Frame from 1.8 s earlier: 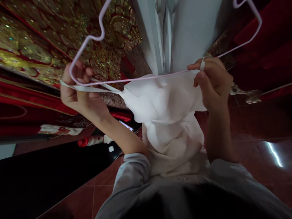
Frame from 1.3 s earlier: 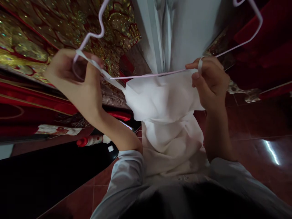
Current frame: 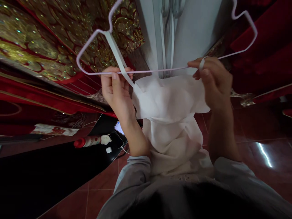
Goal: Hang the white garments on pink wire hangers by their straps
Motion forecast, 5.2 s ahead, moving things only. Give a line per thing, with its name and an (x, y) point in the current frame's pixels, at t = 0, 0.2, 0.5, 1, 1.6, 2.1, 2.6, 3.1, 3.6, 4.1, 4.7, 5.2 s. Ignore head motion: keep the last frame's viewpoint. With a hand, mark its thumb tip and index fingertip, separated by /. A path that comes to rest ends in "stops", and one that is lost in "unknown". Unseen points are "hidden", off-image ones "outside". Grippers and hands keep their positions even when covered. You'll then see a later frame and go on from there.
pink wire hanger: (162, 70) (168, 70) (170, 72) (172, 71) (172, 75) (174, 72) (173, 72) (172, 71) (167, 76) (177, 73) stops
white strappy garment: (172, 120) (172, 120) (173, 119) (174, 120) (176, 120) (175, 119) (182, 118) (180, 122) (174, 125) (174, 126) (163, 122) (168, 123)
left hand: (115, 71)/(117, 74) (118, 70)/(120, 76) (117, 71)/(119, 76) (122, 74)/(126, 79) (68, 59)/(74, 41) (117, 72)/(127, 72) (136, 67)/(144, 79) (137, 70)/(143, 75) (135, 71)/(142, 76) (142, 72)/(148, 74) (99, 67)/(89, 54) (111, 52)/(114, 64)
right hand: (201, 72)/(189, 65) (244, 51)/(238, 40) (239, 36)/(246, 17) (179, 87)/(178, 73) (179, 90)/(175, 74) (180, 88)/(176, 73) (213, 77)/(218, 63) (207, 72)/(208, 71) (237, 23)/outside (225, 34)/(197, 43) (200, 73)/(197, 58) (202, 74)/(202, 56)

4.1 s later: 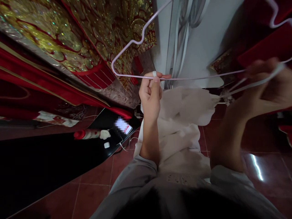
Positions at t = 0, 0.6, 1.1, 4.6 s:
white strappy garment: (179, 128) (170, 123) (174, 124) (182, 115)
left hand: (158, 74)/(161, 77) (118, 65)/(111, 51) (131, 51)/(131, 63) (138, 71)/(145, 81)
right hand: (238, 50)/(209, 54) (211, 82)/(209, 68) (212, 82)/(214, 66) (237, 80)/(248, 71)

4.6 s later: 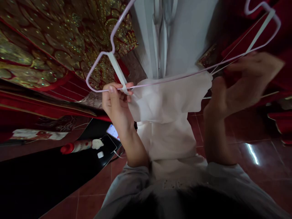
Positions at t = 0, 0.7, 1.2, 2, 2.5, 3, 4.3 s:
pink wire hanger: (169, 80) (167, 81) (167, 81) (170, 80) (165, 78) (164, 82) (165, 86)
white strappy garment: (167, 123) (170, 130) (168, 129) (177, 137) (170, 133) (164, 135) (171, 137)
left hand: (109, 81)/(120, 90) (100, 78)/(114, 90) (102, 78)/(115, 89) (99, 78)/(112, 88) (110, 82)/(120, 86) (76, 66)/(105, 66) (111, 84)/(125, 93)
right hand: (219, 81)/(230, 70) (252, 29)/(254, 23) (188, 107)/(205, 91) (208, 118)/(211, 116) (175, 87)/(171, 77) (169, 93)/(163, 82) (221, 67)/(226, 56)

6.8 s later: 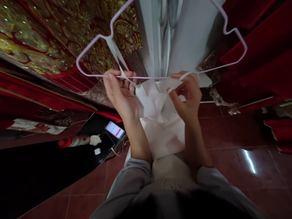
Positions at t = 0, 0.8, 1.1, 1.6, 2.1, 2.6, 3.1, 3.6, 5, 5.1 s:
pink wire hanger: (162, 78) (169, 78) (165, 82) (165, 81) (164, 81) (169, 78) (171, 78) (170, 79) (169, 76) (168, 76)
left hand: (106, 73)/(117, 77) (116, 70)/(124, 80) (119, 77)/(127, 82) (75, 67)/(96, 62) (122, 83)/(122, 79) (126, 81)/(132, 83) (124, 81)/(130, 83) (111, 89)/(102, 79) (112, 71)/(123, 75) (112, 72)/(123, 76)

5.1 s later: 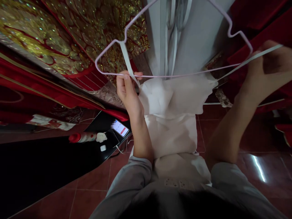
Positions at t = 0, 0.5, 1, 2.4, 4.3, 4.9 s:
pink wire hanger: (174, 76) (178, 77) (169, 80) (175, 77) (179, 76) (173, 78)
white strappy garment: (172, 122) (174, 123) (167, 124) (173, 121) (173, 122) (171, 122)
left hand: (122, 72)/(132, 76) (129, 73)/(135, 78) (134, 72)/(136, 84) (136, 73)/(143, 81) (128, 72)/(129, 77) (129, 75)/(129, 76)
right hand: (193, 75)/(198, 52) (204, 76)/(207, 56) (176, 89)/(175, 81) (265, 48)/(290, 26) unknown

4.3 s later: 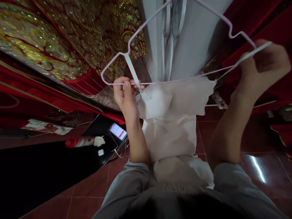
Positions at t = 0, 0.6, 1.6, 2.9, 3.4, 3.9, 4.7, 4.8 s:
pink wire hanger: (176, 80) (170, 83) (171, 84) (172, 82) (172, 80) (177, 83) (174, 83) (173, 82)
left hand: (126, 77)/(127, 82) (127, 80)/(127, 81) (127, 68)/(142, 74) (133, 79)/(142, 88) (129, 75)/(131, 75) (109, 91)/(112, 85) unknown

